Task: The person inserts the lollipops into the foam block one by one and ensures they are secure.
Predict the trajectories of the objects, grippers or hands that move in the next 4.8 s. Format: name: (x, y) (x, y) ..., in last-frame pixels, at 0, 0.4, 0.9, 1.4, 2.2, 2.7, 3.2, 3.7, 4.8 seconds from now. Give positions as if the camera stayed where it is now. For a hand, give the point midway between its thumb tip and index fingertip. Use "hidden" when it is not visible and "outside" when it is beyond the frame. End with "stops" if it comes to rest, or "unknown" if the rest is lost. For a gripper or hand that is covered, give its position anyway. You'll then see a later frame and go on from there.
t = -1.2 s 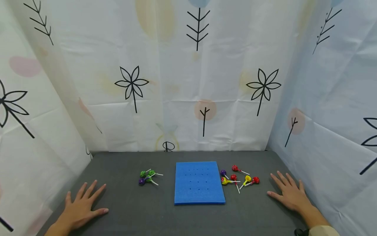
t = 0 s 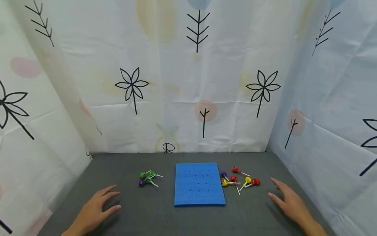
left hand: (119, 201) (123, 195) (138, 196) (153, 195) (159, 191) (166, 191) (174, 192) (178, 196) (178, 198)
right hand: (270, 188) (263, 185) (253, 182) (248, 180) (240, 174) (235, 172) stops

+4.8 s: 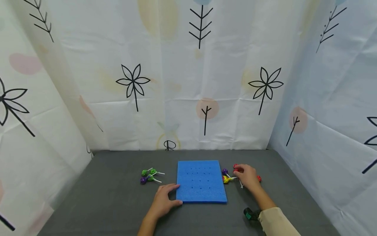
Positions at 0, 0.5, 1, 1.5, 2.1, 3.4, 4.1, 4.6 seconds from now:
red lollipop: (236, 172) (237, 165) (237, 156) (229, 150) (218, 149) (205, 158) stops
right hand: (235, 171) (236, 165) (236, 157) (229, 150) (218, 149) (205, 158) stops

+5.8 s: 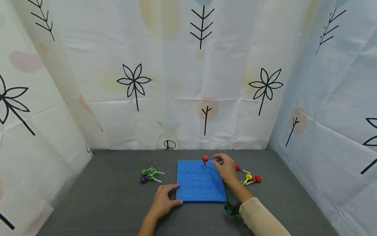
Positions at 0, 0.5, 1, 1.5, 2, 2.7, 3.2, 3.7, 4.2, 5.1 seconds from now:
right hand: (213, 160) (221, 163) (224, 164) (224, 166) (223, 169) (222, 171) (224, 171) (224, 170) (224, 169) (217, 170)

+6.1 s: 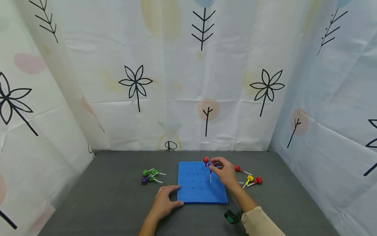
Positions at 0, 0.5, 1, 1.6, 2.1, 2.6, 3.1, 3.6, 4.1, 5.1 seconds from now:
purple lollipop: (210, 166) (208, 163) (205, 160) (203, 159) (201, 160) (199, 159) (198, 160) stops
right hand: (210, 165) (207, 161) (204, 160) (203, 158) (201, 159) (199, 159) stops

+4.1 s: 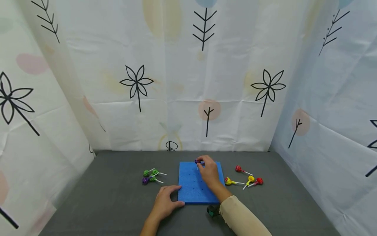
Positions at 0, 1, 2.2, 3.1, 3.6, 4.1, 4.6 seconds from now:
right hand: (196, 162) (198, 162) (208, 159) (222, 172) (224, 178) (225, 179) (225, 182)

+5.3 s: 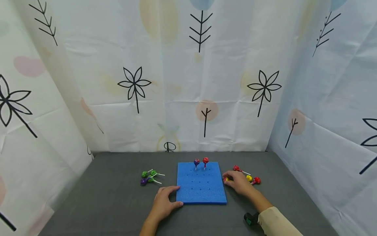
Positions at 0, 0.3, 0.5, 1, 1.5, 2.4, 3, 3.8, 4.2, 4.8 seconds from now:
yellow and red lollipop: (226, 179) (227, 177) (226, 174) (224, 169) (220, 163) (216, 158) (213, 158) (211, 160) stops
right hand: (223, 181) (224, 179) (223, 176) (222, 170) (218, 164) (216, 159) (214, 158) (211, 160) stops

